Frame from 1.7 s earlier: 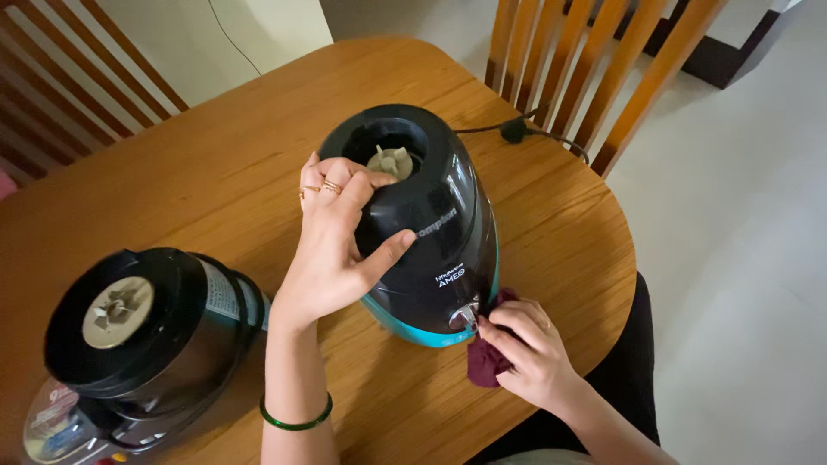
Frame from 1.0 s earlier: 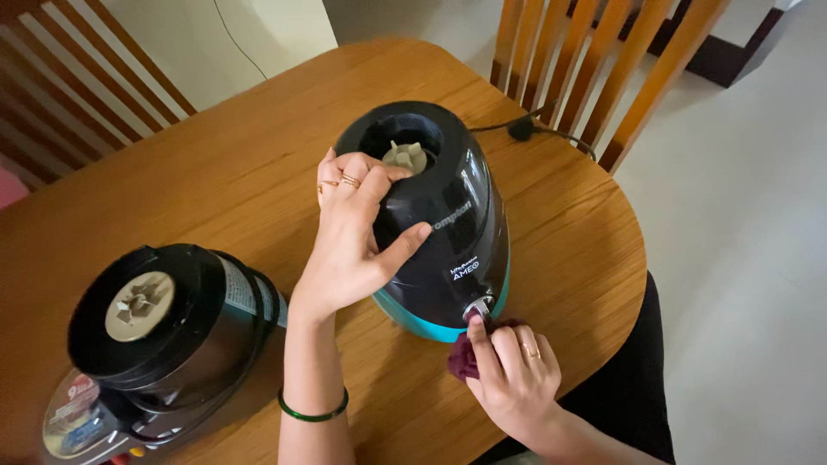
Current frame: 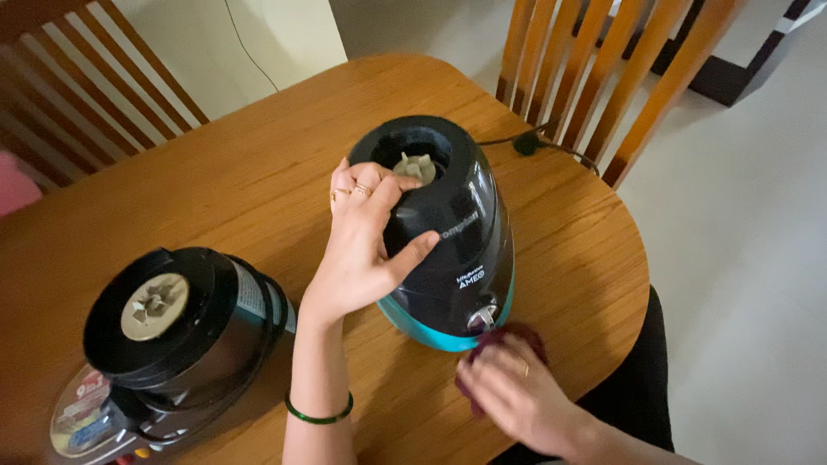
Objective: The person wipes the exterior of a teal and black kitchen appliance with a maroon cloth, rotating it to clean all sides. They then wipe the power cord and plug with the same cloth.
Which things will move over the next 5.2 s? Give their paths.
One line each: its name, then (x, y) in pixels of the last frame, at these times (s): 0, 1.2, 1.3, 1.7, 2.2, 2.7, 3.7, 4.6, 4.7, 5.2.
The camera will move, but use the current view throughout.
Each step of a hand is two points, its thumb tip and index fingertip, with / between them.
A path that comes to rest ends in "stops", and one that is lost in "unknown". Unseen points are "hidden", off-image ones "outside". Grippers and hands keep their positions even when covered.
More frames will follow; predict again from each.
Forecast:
black and teal mixer base: (439, 238) (449, 238) (447, 236) (440, 236) (455, 244) (443, 245) (437, 249) (437, 255) (426, 262) (418, 267)
maroon cloth: (507, 351) (511, 166) (500, 170) (510, 267) (563, 269) (479, 232) (499, 223) (480, 340) (488, 306) (466, 208)
left hand: (433, 241)/(416, 190) (427, 222)/(408, 204) (423, 209)/(405, 201) (408, 197)/(403, 203) (470, 171)/(428, 181) (441, 194)/(427, 183) (413, 227)/(403, 211) (398, 228)/(399, 202) (373, 210)/(345, 162) (367, 205)/(335, 167)
right hand: (482, 398)/(463, 368) (493, 139)/(497, 120) (491, 160)/(479, 136) (503, 253)/(512, 240) (575, 251)/(572, 232) (449, 236)/(466, 198) (494, 193)/(490, 210) (458, 389)/(450, 396) (456, 361)/(467, 381) (442, 185)/(468, 134)

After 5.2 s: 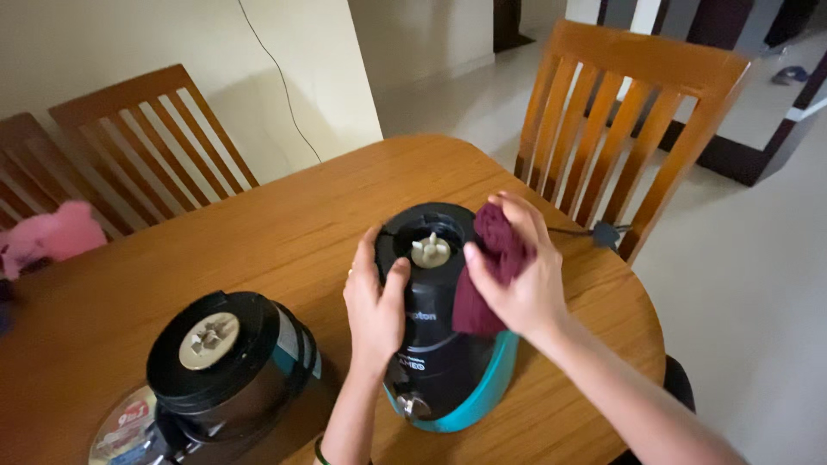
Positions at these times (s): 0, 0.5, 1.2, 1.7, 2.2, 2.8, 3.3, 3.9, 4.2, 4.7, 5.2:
black and teal mixer base: (443, 319) (445, 320) (451, 313) (450, 311) (451, 303) (439, 305) (447, 303) (456, 293) (459, 296) (467, 299) (476, 275)
maroon cloth: (490, 269) (433, 220) (463, 197) (546, 334) (486, 389) (473, 331) (495, 388) (515, 370) (517, 365) (556, 346) (528, 362)
left hand: (402, 260)/(377, 226) (406, 262)/(321, 221) (408, 261)/(321, 219) (399, 265)/(338, 216) (402, 258)/(349, 207) (402, 251)/(370, 206) (436, 329)/(418, 262) (499, 300)/(448, 252) (492, 301)/(443, 264) (496, 300)/(446, 265) (518, 274)/(462, 239)
right hand: (470, 247)/(493, 206) (357, 222)/(387, 214) (430, 195)/(413, 201) (527, 285)/(517, 267) (475, 446)/(448, 433) (447, 336)/(462, 286) (451, 428)/(441, 407) (492, 388)/(491, 353) (483, 412)/(471, 393) (533, 360)/(533, 332) (509, 344)/(537, 307)

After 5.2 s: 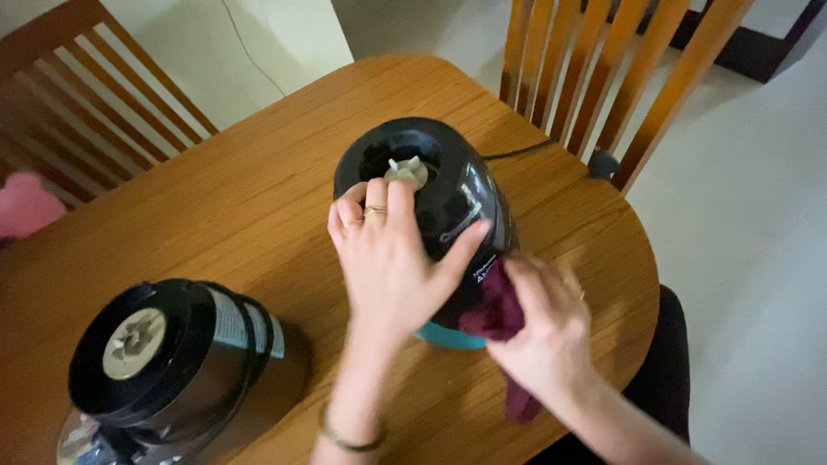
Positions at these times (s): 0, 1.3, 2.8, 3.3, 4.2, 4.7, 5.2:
black and teal mixer base: (433, 232) (427, 232) (422, 228) (418, 232) (408, 231) (399, 238) (407, 227)
maroon cloth: (501, 323) (488, 338) (521, 340) (444, 343) (435, 333) (476, 311) (364, 328)
left hand: (482, 226)/(413, 191) (420, 243)/(413, 178) (439, 261)/(412, 175) (444, 262)/(413, 172) (345, 252)/(396, 163) (329, 250)/(401, 167) (257, 256)/(385, 153)
right hand: (481, 304)/(509, 261) (461, 392)/(443, 374) (494, 339)/(525, 312) (420, 369)/(398, 350) (401, 360)/(382, 332) (467, 322)/(467, 278) (383, 300)/(367, 271)

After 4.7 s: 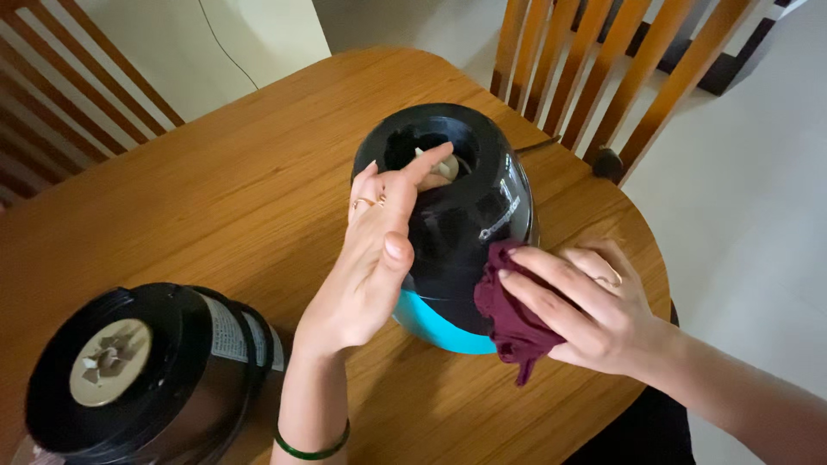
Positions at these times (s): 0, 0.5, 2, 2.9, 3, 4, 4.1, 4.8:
black and teal mixer base: (452, 229) (463, 216) (438, 230) (417, 224) (420, 221) (441, 220) (439, 220) (435, 241)
maroon cloth: (514, 310) (393, 333) (557, 169) (496, 266) (491, 269) (517, 338) (522, 339) (551, 329)
left hand: (390, 241)/(439, 149) (303, 249)/(420, 133) (314, 235)/(399, 136) (384, 273)/(423, 173) (407, 269)/(436, 178) (474, 254)/(452, 180) (474, 254)/(451, 178) (437, 244)/(447, 184)
right hand: (501, 322)/(505, 274) (411, 301)/(395, 268) (543, 172)/(542, 128) (411, 281)/(419, 266) (407, 280)/(418, 265) (422, 349)/(411, 330) (431, 361)/(418, 343) (527, 399)/(505, 377)

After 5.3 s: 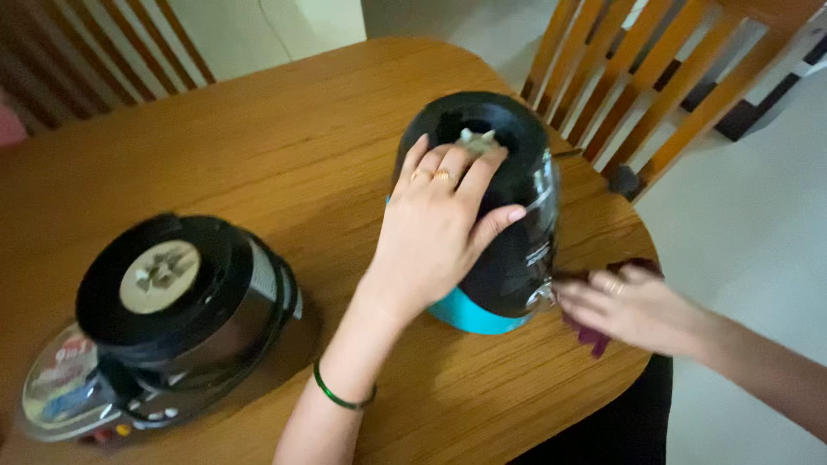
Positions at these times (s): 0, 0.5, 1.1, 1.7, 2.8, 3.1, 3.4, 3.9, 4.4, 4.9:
black and teal mixer base: (481, 213) (485, 219) (454, 236) (457, 233) (453, 234) (447, 237) (448, 237) (453, 233) stops
maroon cloth: (601, 310) (631, 170) (551, 172) (419, 90) (542, 186) (553, 226) (540, 258) (483, 297) (527, 248) (476, 246)
left hand: (517, 209)/(498, 148) (506, 223)/(469, 187) (415, 190)/(397, 124) (411, 197)/(349, 100) (403, 188)/(346, 108) (401, 185)/(347, 109) (400, 186)/(354, 112) (409, 185)/(385, 121) (412, 188)/(395, 129) (412, 182)/(393, 128)
right hand: (608, 318)/(564, 299) (712, 114)/(630, 89) (515, 167)/(493, 126) (408, 84)/(385, 105) (538, 176)/(521, 160) (541, 239)/(557, 189) (485, 272)/(515, 233) (384, 335)/(382, 308) (449, 296)/(429, 271) (442, 235)/(445, 176)

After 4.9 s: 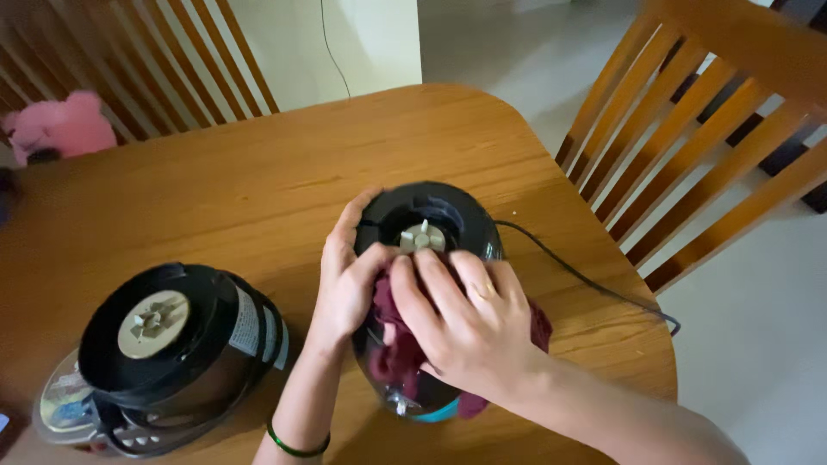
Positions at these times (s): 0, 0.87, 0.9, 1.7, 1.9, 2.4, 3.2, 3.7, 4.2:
black and teal mixer base: (429, 297) (435, 309) (435, 309) (432, 300) (428, 299) (421, 305) (461, 318) (425, 308) (427, 317)
maroon cloth: (420, 336) (426, 186) (419, 185) (457, 175) (490, 191) (506, 292) (360, 313) (318, 198) (393, 219)
left hand: (390, 251)/(385, 194) (398, 255)/(347, 176) (399, 254)/(330, 170) (393, 256)/(311, 177) (390, 255)/(309, 177) (393, 254)/(318, 178) (363, 320)/(269, 211) (326, 155)/(285, 102) (406, 179)/(423, 180)
right hand: (390, 319)/(402, 263) (399, 205)/(376, 186) (393, 207)/(367, 191) (421, 181)/(415, 177) (466, 180)/(458, 177) (482, 282)/(505, 246) (323, 252)/(347, 230) (471, 209)/(456, 188) (463, 232)/(462, 198)

